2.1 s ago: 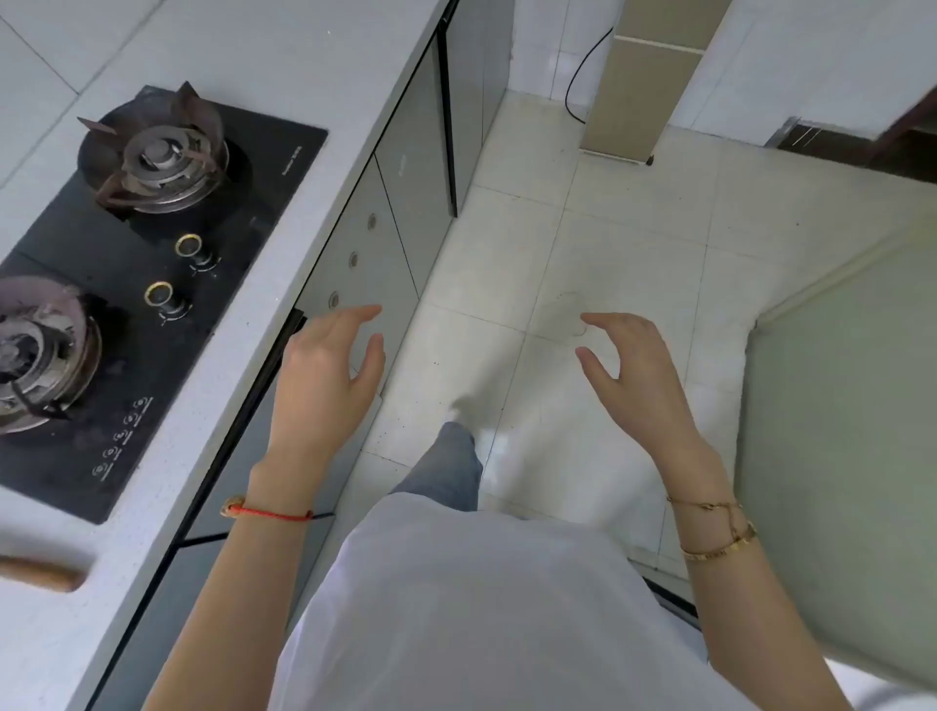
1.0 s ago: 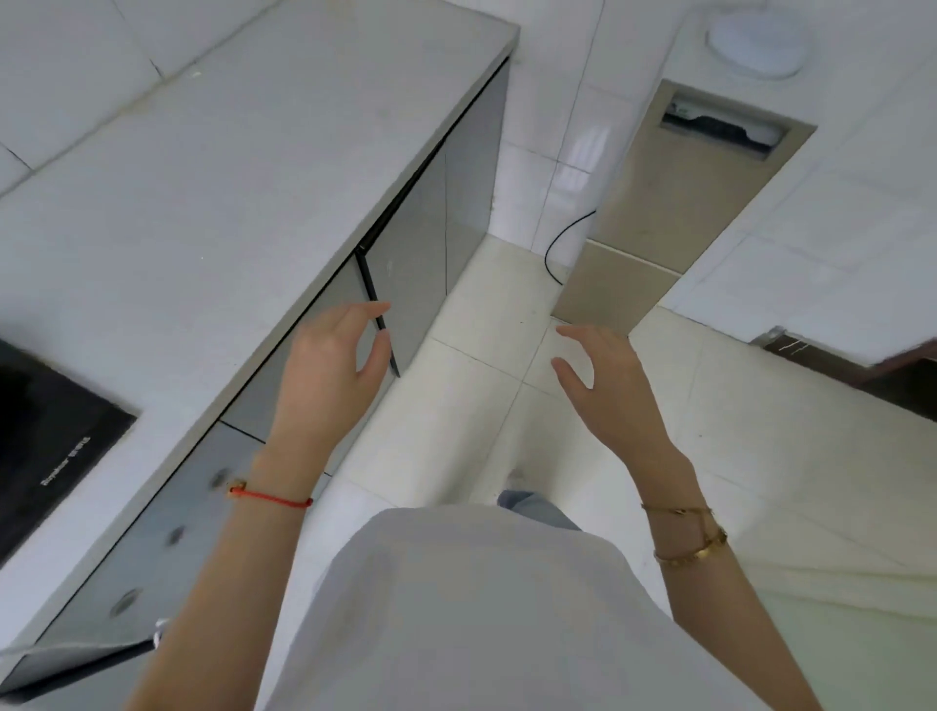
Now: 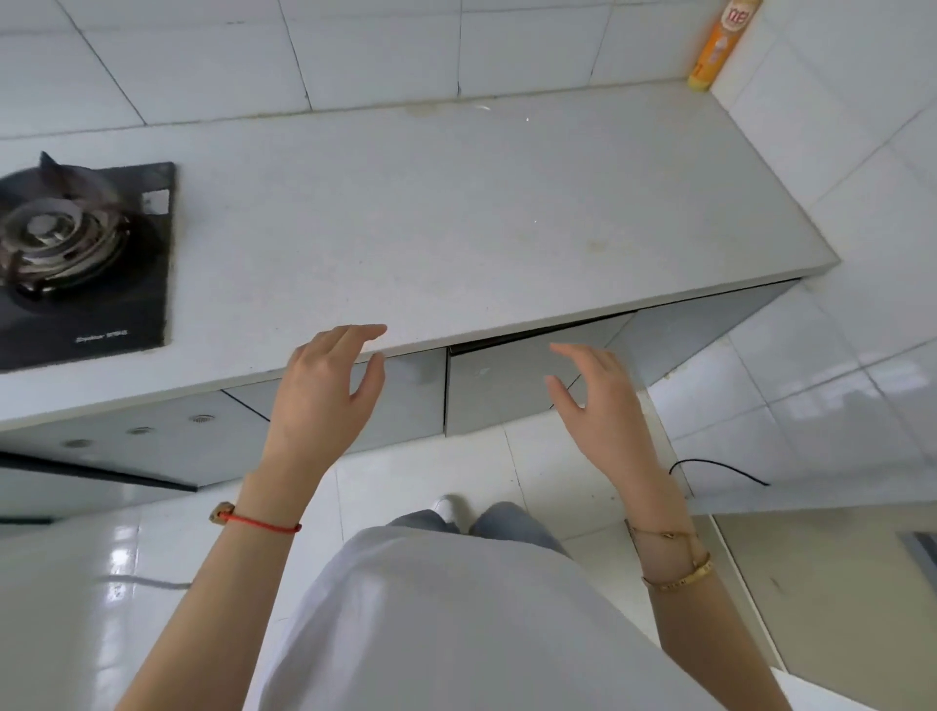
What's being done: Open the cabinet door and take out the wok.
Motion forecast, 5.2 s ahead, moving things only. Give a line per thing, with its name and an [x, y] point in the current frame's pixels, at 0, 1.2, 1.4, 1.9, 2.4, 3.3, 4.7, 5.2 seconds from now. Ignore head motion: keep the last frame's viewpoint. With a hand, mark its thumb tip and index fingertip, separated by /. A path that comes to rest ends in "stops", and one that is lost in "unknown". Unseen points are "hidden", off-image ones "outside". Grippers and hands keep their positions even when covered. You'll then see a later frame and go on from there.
grey cabinet door with square sticker (left-hinged): [373, 399] [373, 399] [373, 399] [373, 399] [373, 399] [380, 412] [355, 511] [303, 520]
left hand: [373, 361]/[379, 335] [424, 441]/[413, 424] [415, 450]/[405, 435] [410, 416]/[400, 402] [419, 374]/[407, 356] [417, 396]/[415, 377] [376, 549]/[343, 553] [277, 629]/[246, 635]
right hand: [553, 377]/[555, 347] [542, 380]/[531, 360] [517, 397]/[507, 380] [467, 396]/[461, 378] [459, 385]/[457, 364] [452, 408]/[452, 380] [390, 561]/[374, 546] [307, 622]/[276, 615]

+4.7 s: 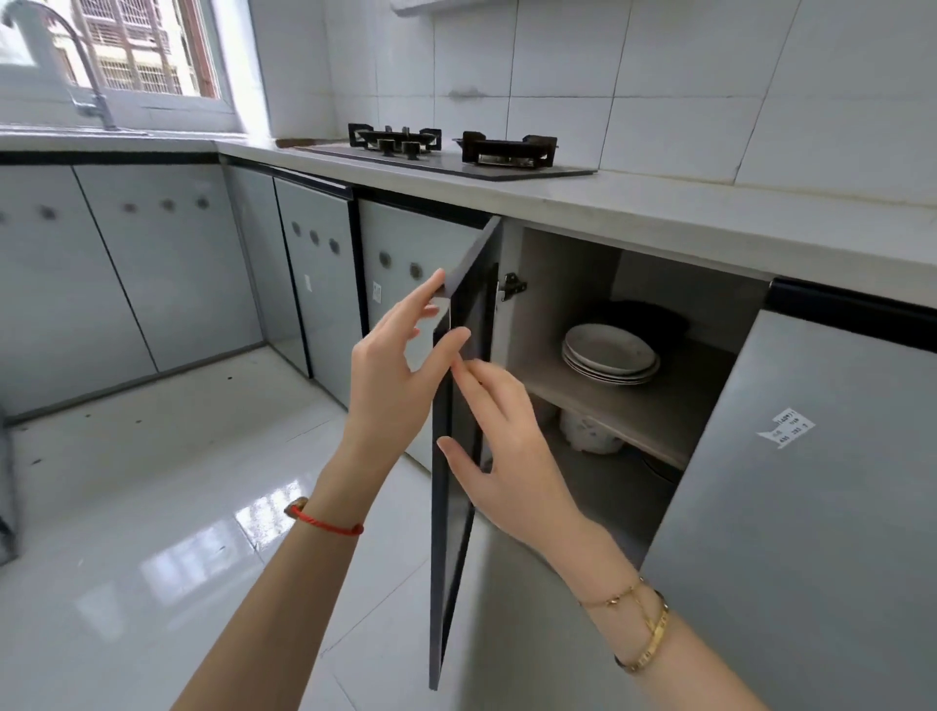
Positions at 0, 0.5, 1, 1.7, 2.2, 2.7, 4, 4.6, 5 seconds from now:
grey cabinet door with square sticker (left-hinged): [460, 440] [418, 399] [410, 389] [467, 457] stops
grey cabinet door with black trim (right-hinged): [805, 498] [805, 498] [805, 498] [805, 498] [805, 498] [917, 532] outside outside outside
left hand: [462, 331]/[437, 272] [302, 305]/[289, 269] [253, 301]/[257, 264] [481, 359]/[482, 319] [734, 375]/[714, 329] [745, 392]/[739, 357] unknown
right hand: [443, 436]/[459, 355] [310, 397]/[315, 318] [287, 364]/[284, 296] [549, 384]/[558, 332] [772, 349]/[806, 289] [777, 365]/[817, 301] unknown

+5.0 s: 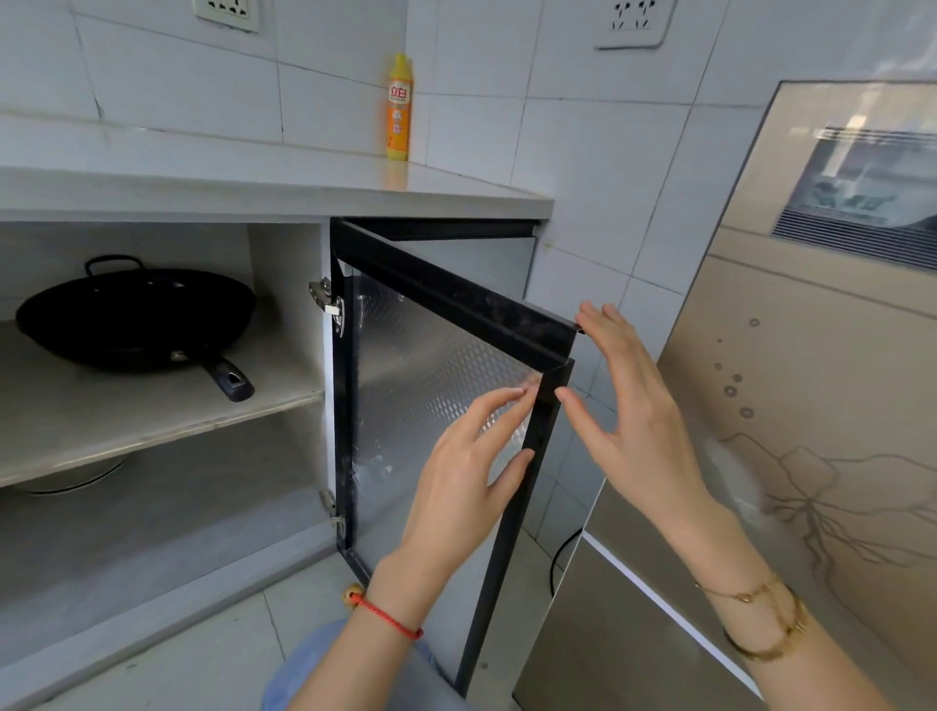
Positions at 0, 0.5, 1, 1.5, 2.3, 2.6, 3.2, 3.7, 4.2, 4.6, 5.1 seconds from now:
grey cabinet door with black trim (right-hinged): [436, 440] [405, 385] stops
black wok: [136, 315] [136, 315] [136, 315] [136, 315] [147, 297] [142, 315] [126, 346] [120, 331] [77, 309] outside hidden
left hand: [528, 448]/[532, 385] [393, 415]/[385, 360] [119, 406]/[104, 356] [102, 377]/[83, 356] [206, 359]/[205, 368] [200, 390]/[199, 399] [195, 435]/[198, 442] [195, 441]/[194, 439] [214, 478]/[211, 479] [202, 405]/[168, 429] unknown
right hand: [563, 386]/[583, 315] [457, 384]/[450, 323] [246, 398]/[236, 345] [209, 365]/[225, 340] [192, 383]/[206, 378] [179, 415]/[198, 410] [173, 472]/[187, 483] [187, 483]/[186, 477] [193, 561]/[191, 548] unknown

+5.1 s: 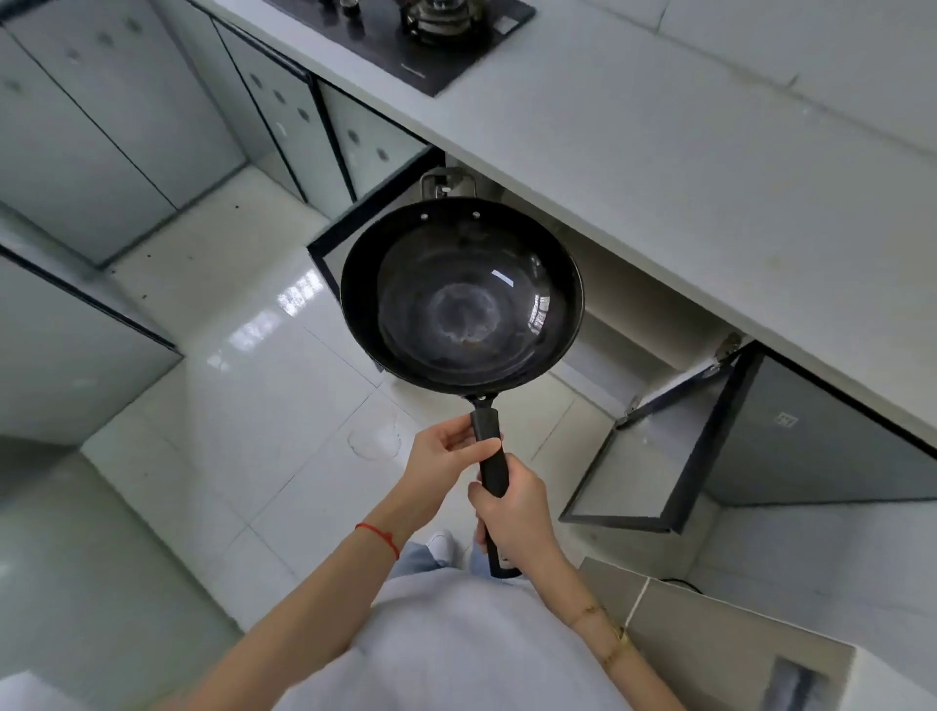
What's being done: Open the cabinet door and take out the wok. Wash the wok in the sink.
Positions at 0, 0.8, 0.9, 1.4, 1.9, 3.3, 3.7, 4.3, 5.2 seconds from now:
black wok: [463, 296] [193, 203] [141, 185] outside outside outside outside outside outside
left hand: [496, 444]/[494, 423] [336, 318]/[322, 307] [293, 298]/[280, 287] [91, 184]/[87, 178] [29, 49]/[27, 49] outside outside outside outside
right hand: [477, 488]/[484, 485] [348, 359]/[350, 353] [305, 336]/[306, 330] [105, 221]/[106, 214] [40, 76]/[37, 67] outside outside outside outside

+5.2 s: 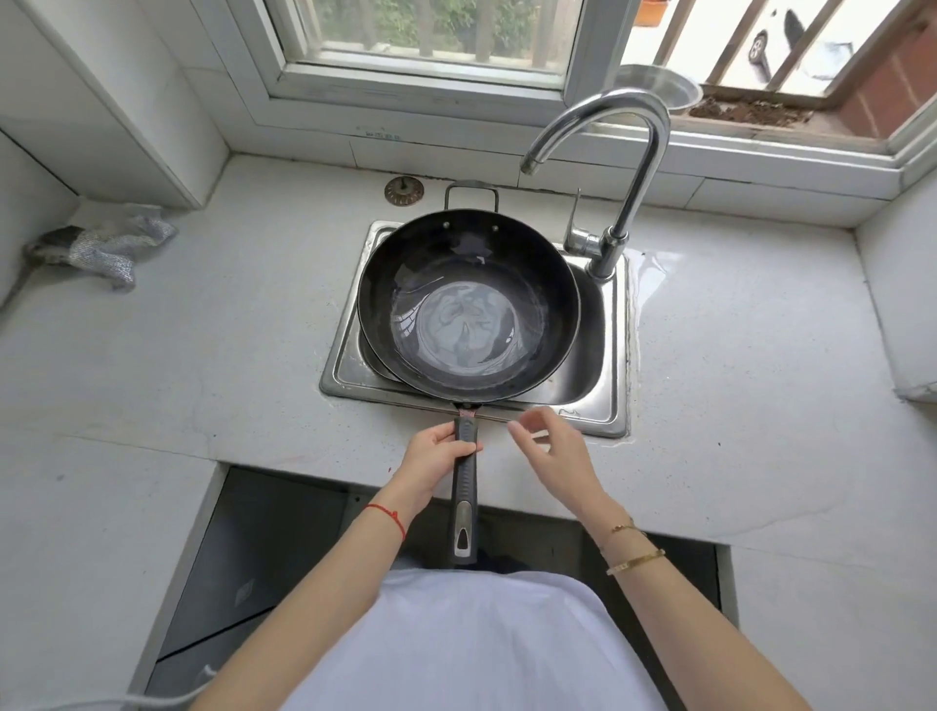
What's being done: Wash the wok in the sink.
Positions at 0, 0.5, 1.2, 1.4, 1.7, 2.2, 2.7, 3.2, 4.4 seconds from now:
black wok: [468, 306] [469, 305] [471, 301] [471, 301] [471, 303] [466, 305] [463, 308] [461, 309] [440, 278]
left hand: [480, 451]/[472, 430] [477, 447]/[468, 432] [480, 449]/[467, 429] [480, 449]/[467, 430] [478, 449]/[465, 433] [476, 446]/[465, 430] [473, 449]/[468, 435] [469, 451]/[474, 442] [477, 429]/[477, 413]
right hand: [509, 427]/[516, 425] [564, 243]/[586, 220] [559, 216]/[575, 193] [560, 214]/[576, 193] [568, 236]/[579, 216] [505, 430]/[514, 420] [448, 467]/[449, 469] [449, 459]/[445, 476] [452, 457]/[449, 472]

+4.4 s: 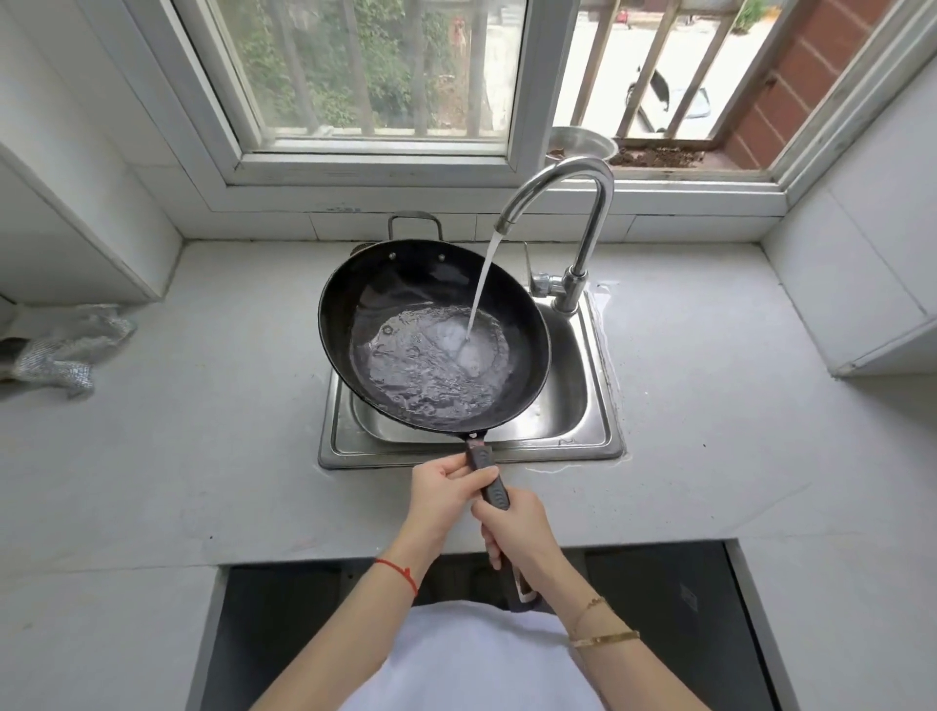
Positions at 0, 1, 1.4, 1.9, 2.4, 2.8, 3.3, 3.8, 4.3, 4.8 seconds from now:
black wok: [435, 336] [435, 338] [439, 350] [431, 356] [444, 359] [445, 361] [446, 364] [447, 365] [449, 346] [417, 347]
left hand: [495, 474]/[491, 458] [490, 484]/[490, 464] [490, 485]/[492, 469] [484, 494]/[487, 481] [484, 490]/[487, 477] [483, 491]/[483, 475] [489, 491]/[487, 477] [501, 488]/[500, 481] [503, 482]/[505, 471] [482, 469]/[483, 469]
right hand: [478, 506]/[479, 522] [473, 506]/[478, 529] [477, 508]/[477, 530] [474, 518]/[477, 540] [469, 506]/[471, 533] [462, 511]/[465, 530] [477, 539]/[477, 544] [477, 537]/[478, 548] [483, 531]/[482, 542] [464, 525]/[465, 535]

